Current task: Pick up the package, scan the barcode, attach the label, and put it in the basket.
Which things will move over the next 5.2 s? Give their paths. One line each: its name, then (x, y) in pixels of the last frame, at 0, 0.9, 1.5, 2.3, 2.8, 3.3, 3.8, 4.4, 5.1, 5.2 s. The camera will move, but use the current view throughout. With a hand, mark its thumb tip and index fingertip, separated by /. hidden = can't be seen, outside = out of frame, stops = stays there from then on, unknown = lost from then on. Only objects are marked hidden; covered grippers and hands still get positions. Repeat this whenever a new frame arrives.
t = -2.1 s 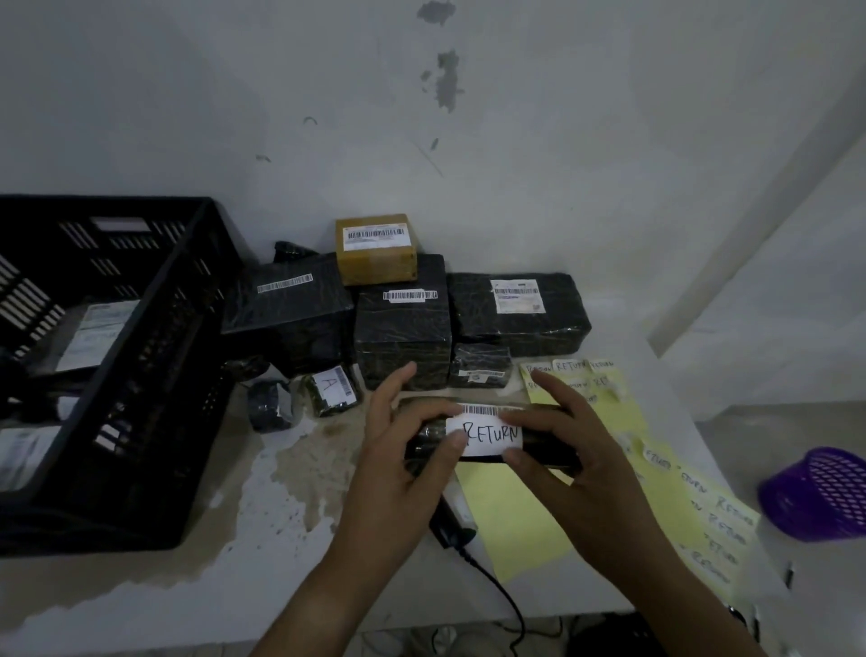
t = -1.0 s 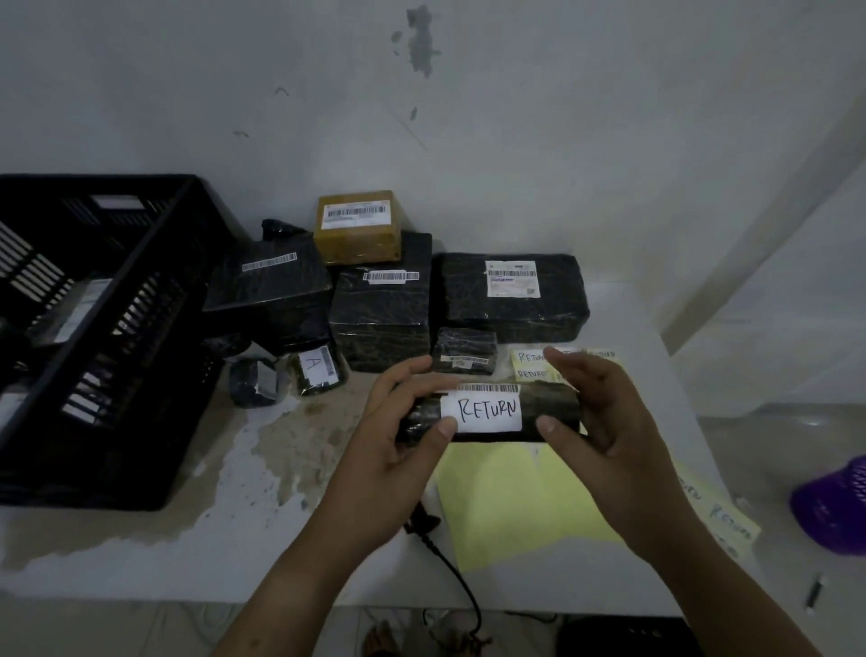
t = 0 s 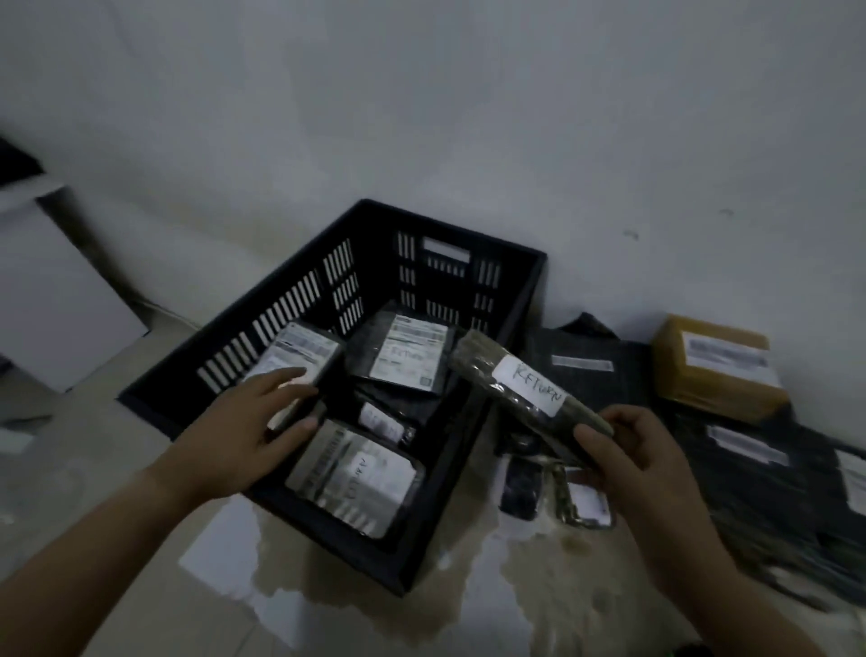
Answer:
long narrow black wrapped package: (530, 390) (364, 304) (344, 327) (328, 316) hidden hidden hidden hidden hidden hidden
round black wrapped package: (522, 485) (522, 485) (522, 485) (522, 485) (522, 485) (521, 491) (649, 638) outside outside outside
left hand: (318, 416)/(317, 396) (280, 377)/(272, 325) (257, 361)/(247, 306) (286, 379)/(286, 334) (500, 433)/(502, 366) (505, 436)/(510, 379) (565, 547)/(569, 499) outside outside outside
right hand: (578, 431)/(587, 427) (393, 297)/(389, 288) (366, 318)/(358, 311) (418, 415)/(401, 366) (619, 533)/(619, 489) (501, 520)/(531, 478) outside/(669, 577) outside outside outside

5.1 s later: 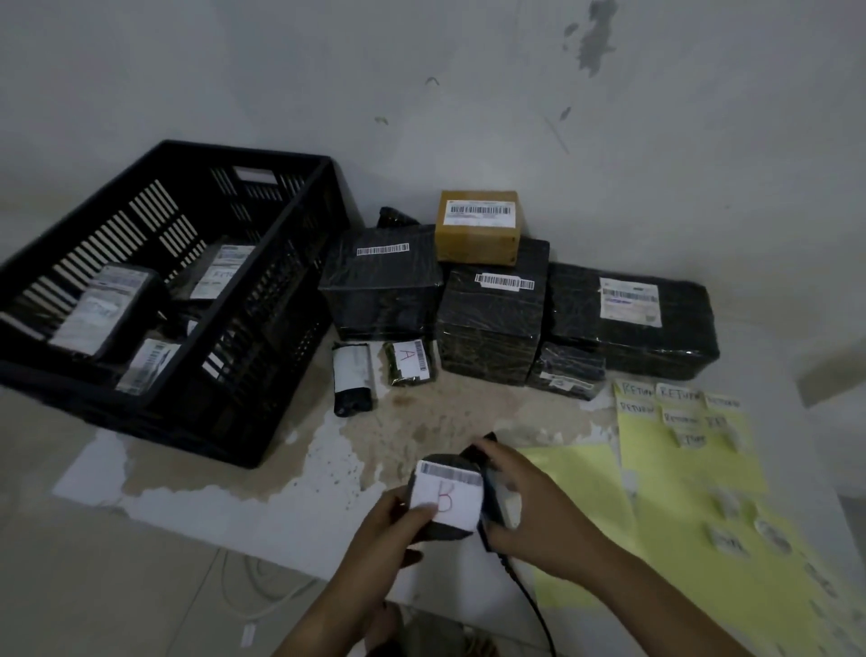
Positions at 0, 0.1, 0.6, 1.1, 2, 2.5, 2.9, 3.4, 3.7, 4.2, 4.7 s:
round black wrapped package: (447, 497) (419, 477) (397, 461) hidden hidden hidden (432, 426) (433, 437) (485, 454) (576, 452) (622, 452)
black handheld barcode scanner: (489, 488) (483, 485) (487, 479) hidden hidden hidden (496, 467) (490, 472) (509, 474) stops
white handwritten RETURN sticker: (690, 439) (690, 439) (690, 439) (690, 439) (690, 439) (690, 439) (690, 439) (690, 439) (690, 439) (690, 439) (710, 428)
left hand: (433, 494)/(429, 486) (413, 493)/(411, 486) (394, 480)/(379, 464) unknown
right hand: (477, 525)/(470, 439) (480, 503)/(504, 443) (478, 522)/(490, 477) unknown

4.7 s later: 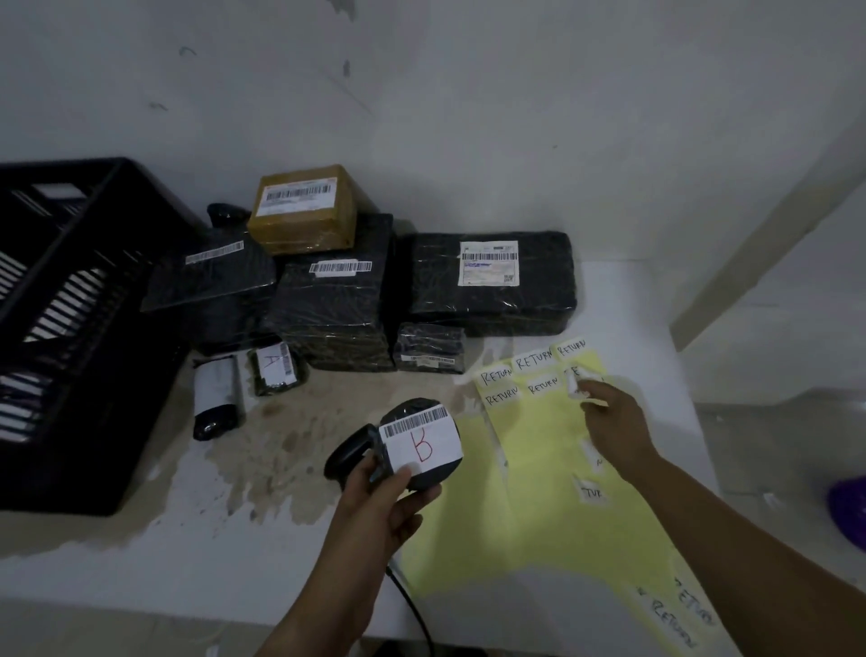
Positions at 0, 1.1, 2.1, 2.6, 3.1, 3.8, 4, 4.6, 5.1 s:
round black wrapped package: (419, 443) (444, 408) (438, 432) (433, 440) (366, 429) outside outside (58, 290) (51, 277)
white handwritten RETURN sticker: (574, 382) (457, 415) (450, 443) (445, 450) (375, 434) (27, 256) outside hidden hidden
left hand: (411, 469)/(401, 441) (444, 439)/(414, 389) (419, 432)/(428, 397) (422, 433)/(424, 399) (322, 418)/(360, 388) outside outside outside outside
right hand: (599, 409)/(578, 387) (464, 424)/(472, 398) (465, 412)/(446, 396) (456, 425)/(429, 411) (407, 412)/(385, 384) (28, 237)/(18, 227) outside (71, 273)/(42, 290) (60, 297)/(58, 273)

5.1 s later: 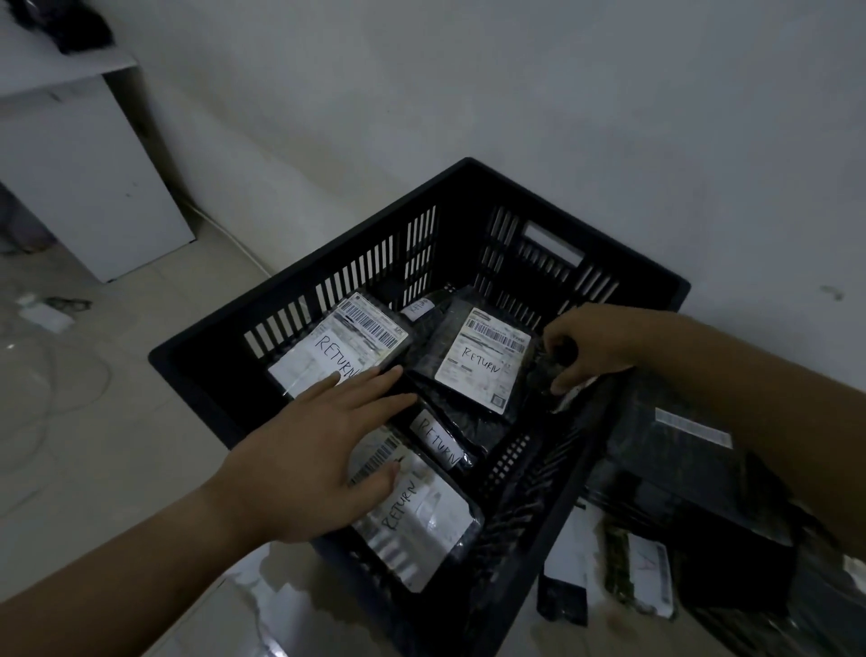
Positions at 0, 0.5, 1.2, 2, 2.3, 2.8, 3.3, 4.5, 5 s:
round black wrapped package: (564, 375) (519, 286) (522, 316) (532, 323) (532, 323) (532, 323) (532, 323) hidden hidden
left hand: (401, 462)/(417, 385) (397, 453)/(412, 375) (394, 455)/(415, 378) (534, 514)/(536, 434) (631, 510)/(631, 420) (649, 532)/(653, 440) (689, 606)/(658, 496) outside outside
right hand: (552, 396)/(552, 359) (528, 284)/(544, 274) (534, 316)/(532, 313) (702, 626)/(686, 530) (806, 656)/(801, 572) outside outside outside unknown

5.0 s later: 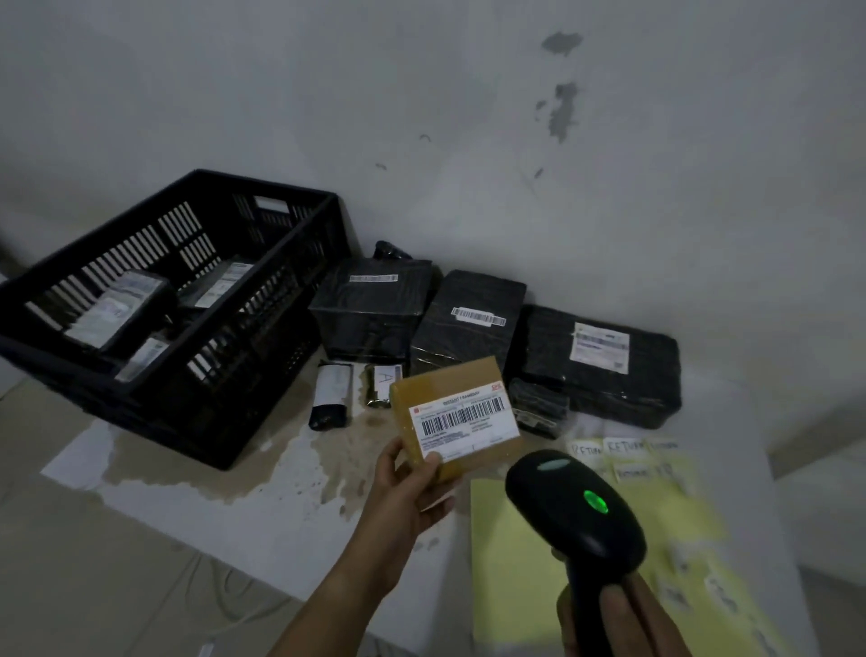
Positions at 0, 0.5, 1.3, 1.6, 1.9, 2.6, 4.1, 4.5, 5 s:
brown cardboard box: (456, 419) (472, 425) (467, 416) (464, 413) (458, 409) (430, 408) (534, 501) (543, 497) (553, 497)
black handheld barcode scanner: (496, 513) (571, 520) (555, 523) (553, 526) (553, 522) (529, 496) (434, 477) stops
white handwritten RETURN sticker: (677, 555) (677, 555) (677, 555) (677, 555) (677, 555) (677, 555) (704, 541) (725, 543) (730, 516)
left hand: (436, 456)/(417, 429) (457, 461)/(435, 430) (449, 456)/(426, 422) (444, 453)/(425, 417) (438, 445)/(425, 415) (414, 442)/(400, 417) (511, 521)/(503, 495) (528, 522)/(512, 495) (542, 530)/(518, 506)

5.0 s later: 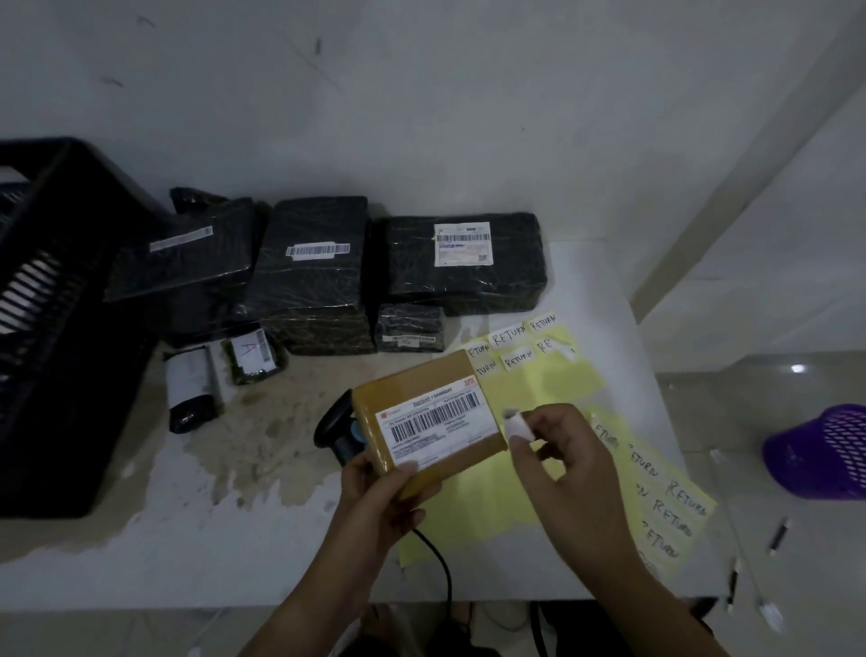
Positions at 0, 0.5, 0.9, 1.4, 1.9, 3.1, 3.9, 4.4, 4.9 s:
brown cardboard box: (429, 421) (372, 416) (334, 417) (314, 415) (313, 429) (359, 416) (225, 328) (3, 274) outside
white handwritten RETURN sticker: (518, 427) (357, 466) (253, 489) (240, 480) (216, 502) (289, 493) (143, 366) outside outside
left hand: (414, 463)/(395, 444) (371, 474)/(365, 431) (322, 482)/(332, 438) (303, 454)/(317, 418) (294, 467)/(275, 393) (337, 445)/(323, 378) outside outside outside
right hand: (512, 433)/(517, 435) (406, 463)/(409, 444) (345, 472)/(340, 439) (380, 509)/(309, 462) (323, 456)/(378, 404) (382, 433)/(415, 391) (258, 332)/(283, 309) (11, 253)/(55, 238) outside

